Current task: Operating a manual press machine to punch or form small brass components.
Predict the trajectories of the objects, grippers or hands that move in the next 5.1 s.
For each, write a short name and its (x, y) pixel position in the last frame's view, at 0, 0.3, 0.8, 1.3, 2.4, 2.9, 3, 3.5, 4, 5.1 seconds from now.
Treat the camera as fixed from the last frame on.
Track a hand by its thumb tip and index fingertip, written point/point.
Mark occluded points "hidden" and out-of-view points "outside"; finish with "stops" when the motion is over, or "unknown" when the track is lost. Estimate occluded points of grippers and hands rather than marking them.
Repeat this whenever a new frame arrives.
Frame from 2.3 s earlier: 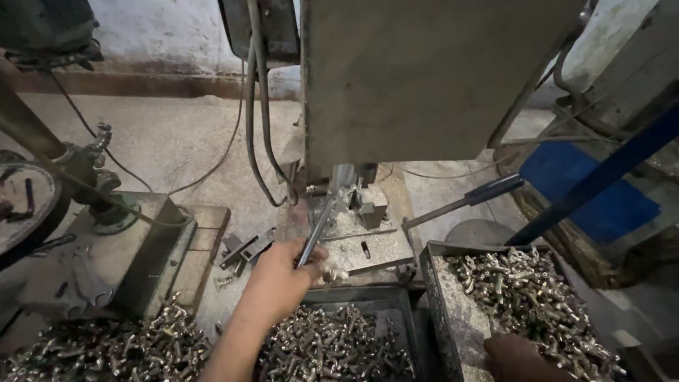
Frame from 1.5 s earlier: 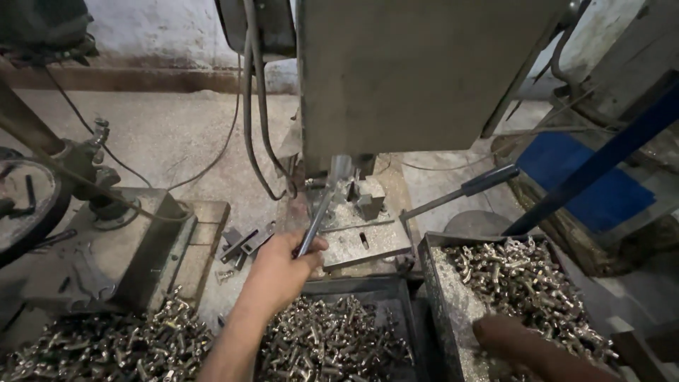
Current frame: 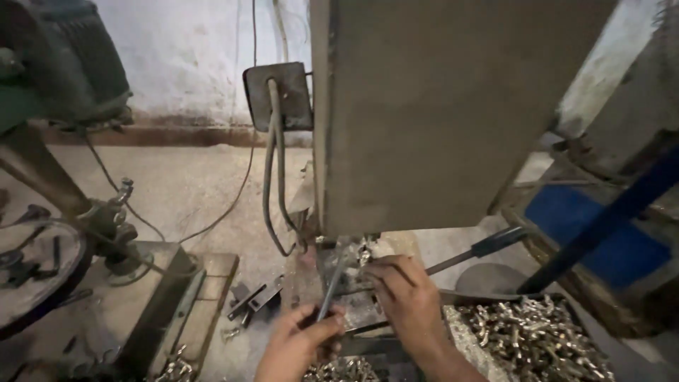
steel clamp lever rod: (330, 295) (326, 286) (315, 273) (336, 289) (335, 289) (301, 283) (302, 284) (305, 283) (301, 291) (333, 301)
press lever with black grip: (472, 253) (472, 253) (472, 253) (462, 236) (460, 225) stops
small brass fitting: (363, 256) (360, 247) (348, 231) (353, 227) (353, 227) (353, 227) (353, 227) hidden hidden hidden
small brass fitting: hidden hidden hidden hidden hidden hidden hidden hidden (467, 297) (352, 227)
left hand: (336, 322)/(338, 315) (333, 317)/(337, 309) (323, 300)/(328, 296) (353, 305)/(363, 294) (357, 313)/(342, 276) (311, 299)/(316, 269) (312, 299)/(317, 270) (318, 296)/(322, 271) (316, 303)/(319, 278) (355, 314)/(364, 306)
right hand: (373, 284)/(370, 270) (368, 275)/(366, 264) (356, 255)/(352, 247) (478, 219)/(489, 216) (501, 338)/(497, 337) unknown

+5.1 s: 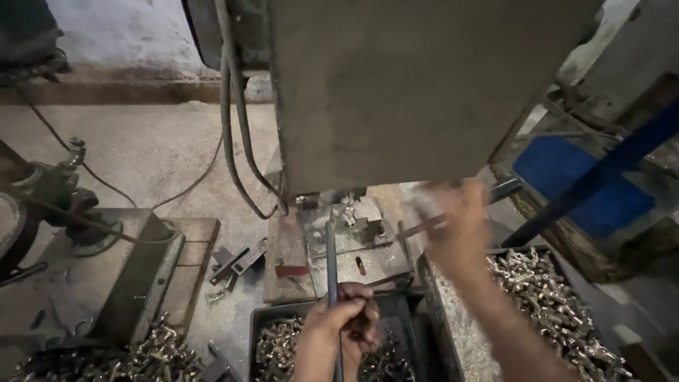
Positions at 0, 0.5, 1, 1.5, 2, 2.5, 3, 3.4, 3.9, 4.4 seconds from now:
steel clamp lever rod: (332, 289) (336, 285) (338, 290) (303, 278) (295, 281) (297, 278) (337, 292) (340, 286) (335, 291) (295, 280)
press lever with black grip: (467, 206) (467, 223) (472, 225) (468, 210) (468, 210) (468, 210) (468, 222) (467, 233) (468, 217) (468, 217)
left hand: (355, 302)/(365, 294) (357, 311)/(354, 295) (359, 311)/(357, 296) (314, 303)/(323, 283) (306, 298)/(316, 277) (307, 297)/(318, 275) (358, 315)/(356, 299) (357, 312)/(353, 299) (356, 311)/(358, 301) (305, 301)/(316, 281)
right hand: (421, 211)/(431, 192) (491, 212)/(494, 202) (509, 209)/(520, 196) outside/(488, 373) (482, 312)/(480, 307) (351, 238)/(358, 225) (504, 195)/(500, 187) (497, 218)/(488, 213) (516, 223)/(509, 224) (465, 370)/(462, 359)

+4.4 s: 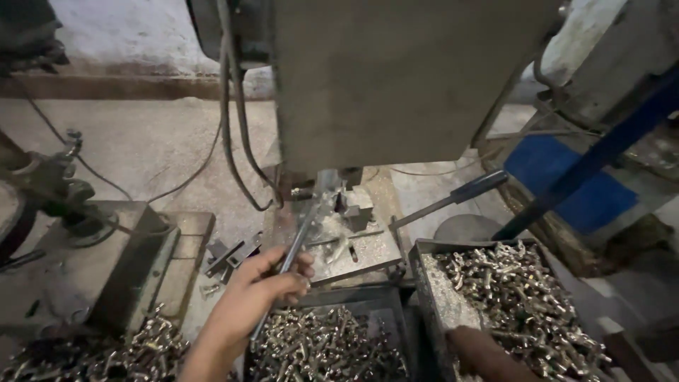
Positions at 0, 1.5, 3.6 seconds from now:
steel clamp lever rod: (289, 263) (330, 270) (304, 255)
press lever with black grip: (452, 198) (457, 215) (453, 197)
small brass fitting: hidden (347, 195) (246, 298)
left hand: (298, 284)/(309, 266) (350, 297)/(345, 287) (212, 337)/(213, 311)
right hand: (455, 357)/(452, 347) (489, 199)/(486, 189) unknown

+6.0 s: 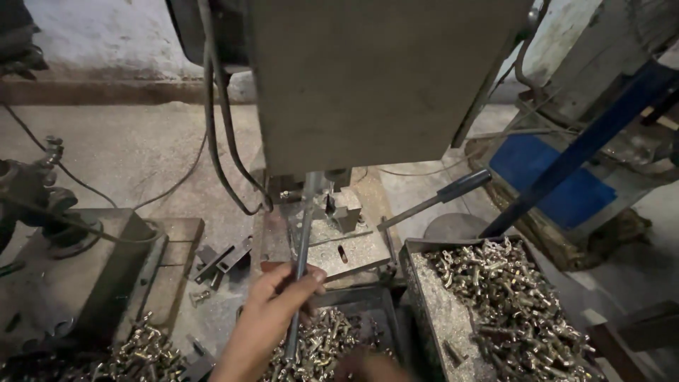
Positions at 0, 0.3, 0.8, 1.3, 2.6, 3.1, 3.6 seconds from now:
steel clamp lever rod: (301, 265) (303, 268) (314, 268) (305, 270) (320, 272) stops
press lever with black grip: (439, 197) (439, 197) (439, 197) (439, 197) (443, 197) (441, 221) (446, 207)
small brass fitting: hidden (357, 273) (348, 297) (339, 292) (334, 200) stops
left hand: (312, 280)/(321, 282) (316, 281)/(325, 281) (336, 289)/(340, 282) (323, 286)/(322, 291) (328, 263)/(332, 296) (324, 261)/(327, 295) (330, 264)/(331, 296)

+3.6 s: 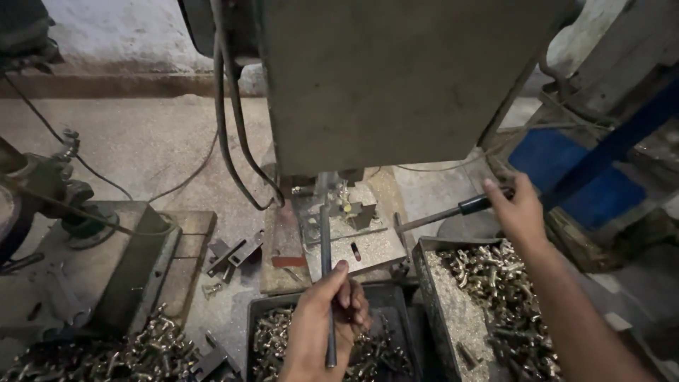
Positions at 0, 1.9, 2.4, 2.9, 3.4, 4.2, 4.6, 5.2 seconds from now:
steel clamp lever rod: (327, 274) (297, 259) (290, 262) (291, 264) (289, 265) (324, 274) (324, 274) (289, 267)
small brass fitting: hidden hidden hidden (452, 272) (336, 205) (342, 197) stops
left hand: (340, 267)/(340, 300) (305, 268)/(313, 275) (302, 271)/(309, 272) (303, 270)/(312, 270) (299, 272)/(307, 277) (335, 270)/(337, 297) (339, 270)/(339, 296) (299, 278)/(309, 278)
right hand: (489, 183)/(501, 177) (315, 379)/outside (461, 352)/(466, 340) (441, 291)/(449, 272) (339, 226)/(340, 215) (489, 200)/(488, 193) (492, 200)/(502, 190) outside

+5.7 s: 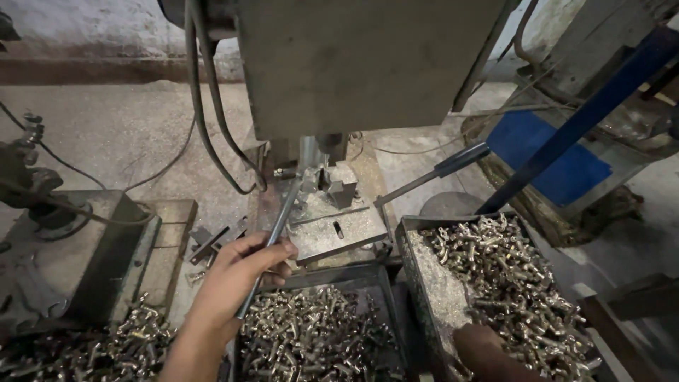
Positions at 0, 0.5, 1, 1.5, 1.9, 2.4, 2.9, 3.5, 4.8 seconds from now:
steel clamp lever rod: (273, 240) (271, 240) (271, 240) (273, 239) (274, 241) (309, 248) (304, 246) (296, 239) (305, 255)
press lever with black grip: (436, 172) (436, 172) (436, 172) (436, 172) (436, 172) (436, 177) (432, 196) (438, 170) (423, 178)
small brass fitting: hidden hidden hidden (395, 231) (319, 181) (324, 173) (324, 173) (324, 173) hidden
left hand: (282, 249)/(291, 252) (281, 248)/(290, 251) (280, 249)/(290, 252) (282, 248)/(290, 250) (283, 248)/(293, 249) (321, 244)/(324, 269) (317, 243)/(316, 269) (318, 261)/(318, 274) (322, 252)/(323, 279)
right hand: (460, 354)/(465, 345) (458, 357)/(469, 346) (452, 359)/(462, 348) (405, 239)/(398, 219) (325, 202)/(326, 192) (476, 154)/(478, 144) (467, 184)/(462, 180) (473, 309)/(471, 313) (410, 154)/(417, 140)

